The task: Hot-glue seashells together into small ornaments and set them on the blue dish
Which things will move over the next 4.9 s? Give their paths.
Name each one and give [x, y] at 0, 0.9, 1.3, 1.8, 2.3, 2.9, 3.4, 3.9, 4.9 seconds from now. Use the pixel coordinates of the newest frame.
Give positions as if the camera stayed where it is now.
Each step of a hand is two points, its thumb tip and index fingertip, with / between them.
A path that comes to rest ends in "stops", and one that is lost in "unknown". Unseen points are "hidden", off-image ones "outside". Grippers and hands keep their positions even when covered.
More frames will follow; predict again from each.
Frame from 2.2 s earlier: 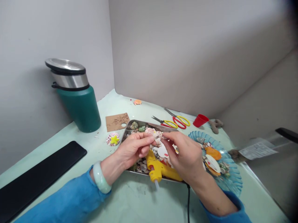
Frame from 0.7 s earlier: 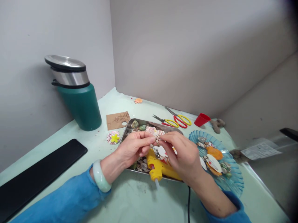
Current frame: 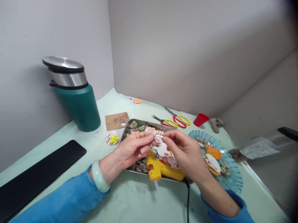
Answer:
small glued seashell ornament: [156, 137] [159, 140] stops
left hand: [155, 136]/[155, 142] [161, 143]/[161, 135] [159, 140]/[159, 138] [160, 142]/[160, 139] [162, 146]/[160, 139] [162, 143]/[158, 138] [162, 144]/[155, 137] [162, 145]/[157, 140] [162, 144]/[157, 142]
right hand: [164, 139]/[163, 142] [161, 139]/[169, 150] [163, 141]/[165, 146] [164, 142]/[165, 146] [165, 140]/[168, 147] [165, 140]/[164, 144] [165, 146]/[161, 144] [165, 147]/[161, 145] [164, 146]/[159, 139]

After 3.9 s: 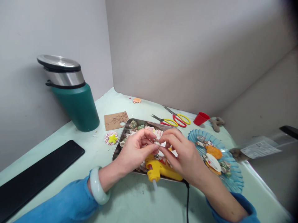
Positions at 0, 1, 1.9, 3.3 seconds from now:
right hand: [164, 147]/[160, 145] [163, 146]/[158, 139] [165, 145]/[162, 145] [163, 140]/[162, 143]

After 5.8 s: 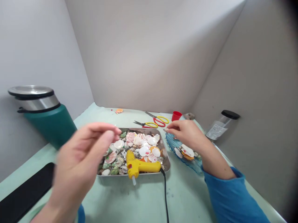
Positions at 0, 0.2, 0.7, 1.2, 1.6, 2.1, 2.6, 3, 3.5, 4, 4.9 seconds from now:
yellow hot glue gun: [137, 166] [137, 166] [137, 166] [137, 166] [137, 166] [137, 166] [145, 134] [156, 116] [150, 128] [151, 128] [141, 152]
small glued seashell ornament: [165, 130] [176, 136] hidden hidden hidden hidden hidden hidden hidden hidden hidden
right hand: [167, 130]/[167, 133] [180, 135]/[180, 137] [164, 136]/[167, 139] [152, 150]/[161, 156] [150, 154]/[159, 161] [146, 173]/[151, 167] [152, 142]/[158, 147] [149, 130]/[154, 139] [147, 142]/[143, 138] [154, 139]/[154, 140] [146, 158]/[147, 153]

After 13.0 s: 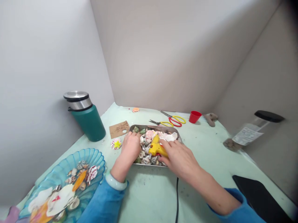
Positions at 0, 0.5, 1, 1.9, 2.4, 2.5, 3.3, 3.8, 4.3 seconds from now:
yellow hot glue gun: [157, 147] [176, 134] [175, 139] [177, 141] [173, 142] [173, 142] [175, 141] [176, 141] [180, 142]
small gray-green seashell: hidden hidden [153, 137] [163, 146] [163, 148] [162, 148] [163, 146] [161, 149] [154, 138]
left hand: [138, 140]/[140, 139] [145, 145]/[147, 145] [154, 137]/[155, 143] [161, 148]/[165, 147] [160, 152]/[163, 151] [161, 152]/[163, 151] [169, 147]/[167, 147] [163, 147]/[162, 144] [155, 139]/[153, 136]
right hand: [162, 156]/[160, 144] [170, 135]/[166, 132] [168, 144]/[162, 141] [167, 146]/[167, 142] [165, 149]/[167, 148] [164, 149]/[167, 148] [166, 148]/[167, 146] [167, 149]/[167, 146] [174, 145]/[168, 147]

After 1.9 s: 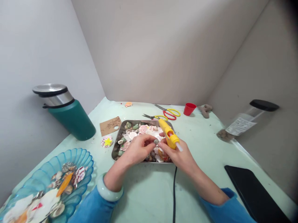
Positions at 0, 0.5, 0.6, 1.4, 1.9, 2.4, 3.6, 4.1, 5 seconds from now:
yellow hot glue gun: [170, 136] [166, 137] [166, 137] [168, 136] [169, 136] [173, 137] [174, 138] [169, 142] [171, 144]
small gray-green seashell: [156, 142] [155, 144] [155, 144] [156, 142] [154, 146] [146, 134] [148, 135] [144, 134] [144, 134]
left hand: [154, 145]/[158, 143] [153, 148]/[156, 147] [154, 148]/[156, 147] [161, 144]/[159, 143] [155, 143]/[154, 140] [147, 136]/[145, 132] [148, 136]/[147, 135] [144, 134]/[144, 131] [144, 134]/[144, 133]
right hand: [160, 142]/[161, 138] [157, 145]/[160, 144] [157, 145]/[160, 143] [159, 144]/[160, 141] [160, 145]/[160, 141] [166, 142]/[161, 143] [165, 142]/[161, 144] [162, 150]/[160, 149] [162, 153]/[160, 150]

